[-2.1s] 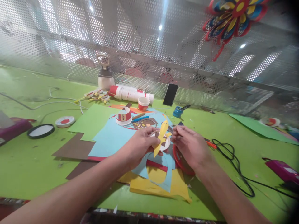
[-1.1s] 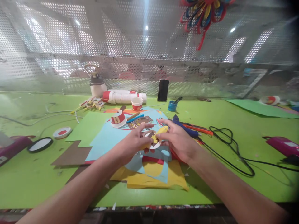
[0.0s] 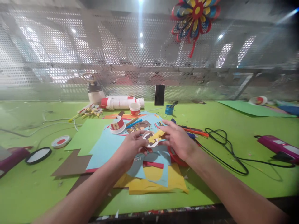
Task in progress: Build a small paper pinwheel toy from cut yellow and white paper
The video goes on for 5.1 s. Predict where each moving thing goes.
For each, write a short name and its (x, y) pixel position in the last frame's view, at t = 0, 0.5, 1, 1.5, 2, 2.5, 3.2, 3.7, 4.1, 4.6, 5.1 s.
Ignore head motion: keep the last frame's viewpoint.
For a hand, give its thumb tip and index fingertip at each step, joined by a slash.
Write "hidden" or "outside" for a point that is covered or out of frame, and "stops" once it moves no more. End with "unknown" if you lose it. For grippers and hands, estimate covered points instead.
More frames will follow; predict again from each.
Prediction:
white paper wheel with yellow blade: (152, 138) (148, 135) (145, 133) (145, 128) (144, 133) (140, 134) (141, 136) stops
dark blue glue gun: (188, 133) (188, 133) (188, 133) (179, 130) (186, 116) (154, 128) (152, 137) stops
left hand: (152, 142)/(153, 134) (148, 139)/(150, 131) (146, 137)/(148, 129) (144, 133)/(146, 125) (142, 137)/(145, 131) (139, 136)/(141, 133) (142, 138)/(143, 134) stops
right hand: (160, 126)/(161, 121) (170, 112)/(174, 121) (179, 123)/(179, 121) (178, 132)/(177, 128) (184, 123)/(181, 122) (165, 140)/(166, 139) (164, 151)/(158, 142) (165, 152)/(158, 142) (164, 150)/(158, 141) (165, 150)/(159, 142) (165, 151)/(159, 143)

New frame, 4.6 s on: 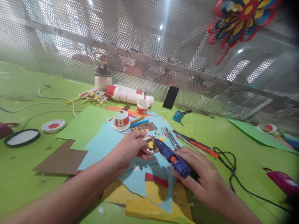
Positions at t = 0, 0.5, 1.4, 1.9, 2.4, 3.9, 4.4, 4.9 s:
dark blue glue gun: (173, 158) (173, 159) (173, 158) (174, 159) (173, 159) (185, 147) (193, 153) (203, 160)
left hand: (150, 147)/(152, 142) (150, 147)/(153, 143) (150, 148)/(153, 144) (151, 148)/(153, 145) (151, 149)/(153, 145) (152, 146)/(155, 136) (157, 151)/(159, 140) (158, 151)/(159, 143)
right hand: (178, 171)/(172, 159) (179, 173)/(173, 161) (178, 171)/(173, 160) (179, 171)/(174, 160) (180, 172)/(175, 162) (189, 144)/(184, 141) (160, 149)/(160, 150) (160, 149)/(160, 155)

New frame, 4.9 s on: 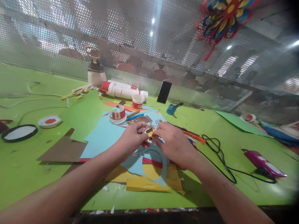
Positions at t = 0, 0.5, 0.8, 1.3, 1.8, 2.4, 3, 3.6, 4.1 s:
left hand: (153, 137)/(153, 131) (152, 136)/(153, 130) (152, 137)/(153, 131) (152, 138)/(153, 132) (152, 139)/(154, 132) (151, 140)/(154, 132) (153, 138)/(153, 131) (148, 138)/(148, 128) (152, 141)/(152, 140)
right hand: (155, 136)/(155, 141) (155, 134)/(156, 139) (154, 135)/(152, 134) (154, 135)/(154, 137) (155, 136)/(155, 140) (154, 136)/(156, 142) (155, 133)/(153, 138) (160, 128)/(156, 129) (158, 137)/(156, 140)

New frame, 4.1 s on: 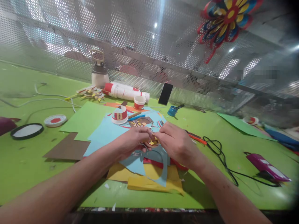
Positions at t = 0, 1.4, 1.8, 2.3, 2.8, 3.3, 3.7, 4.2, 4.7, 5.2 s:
left hand: (153, 141)/(153, 140) (161, 135)/(159, 139) (156, 140)/(155, 130) (153, 143)/(154, 132) stops
right hand: (158, 137)/(157, 140) (163, 131)/(161, 135) (165, 131)/(163, 134) (160, 134)/(160, 139) (159, 135)/(159, 140) (159, 136)/(159, 140) stops

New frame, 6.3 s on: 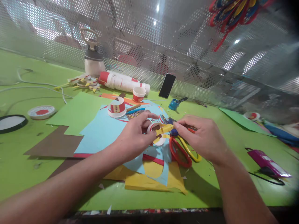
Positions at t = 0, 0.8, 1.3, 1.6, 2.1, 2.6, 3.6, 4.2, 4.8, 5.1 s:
white paper wheel with yellow blade: (158, 133) (159, 136) (158, 137) (159, 139) (158, 140) stops
left hand: (157, 134)/(161, 121) (160, 135)/(158, 120) (158, 137)/(158, 122) (158, 140)/(158, 124) (157, 140)/(158, 126) (158, 140)/(159, 126) (158, 139)/(159, 126) (158, 139)/(158, 125) (157, 141)/(159, 125) (156, 141)/(158, 126)
right hand: (176, 125)/(176, 133) (172, 128)/(169, 131) (171, 128)/(171, 132) (165, 133)/(165, 137) (166, 133)/(166, 138) (166, 132)/(165, 137) (165, 132)/(165, 136) (169, 129)/(167, 133) (164, 135)/(164, 141) (162, 135)/(163, 141)

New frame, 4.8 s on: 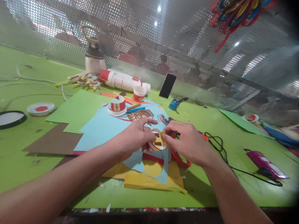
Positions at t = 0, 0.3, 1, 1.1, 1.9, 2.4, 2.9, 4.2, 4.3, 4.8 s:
white paper wheel with yellow blade: (158, 140) (157, 140) (158, 139) (158, 139) (155, 139) (156, 142) (157, 131) (152, 128) (152, 128) (152, 132)
dark blue glue gun: (177, 134) (177, 134) (177, 134) (177, 134) (177, 134) (177, 134) (177, 134) (177, 134) (177, 134) (184, 131)
left hand: (157, 139)/(159, 125) (157, 139)/(159, 125) (156, 139)/(159, 125) (157, 139)/(159, 125) (156, 139)/(160, 124) (156, 142)/(164, 126) (156, 124)/(158, 119) (154, 129)/(152, 130) (154, 128)/(152, 129) (153, 132)/(151, 133)
right hand: (164, 134)/(165, 140) (163, 134)/(164, 140) (164, 134)/(163, 138) (163, 134)/(164, 139) (163, 136)/(157, 120) (158, 138)/(154, 120) (163, 128)/(164, 112) (182, 114)/(179, 116) (180, 116)/(176, 118) (185, 135)/(185, 136)

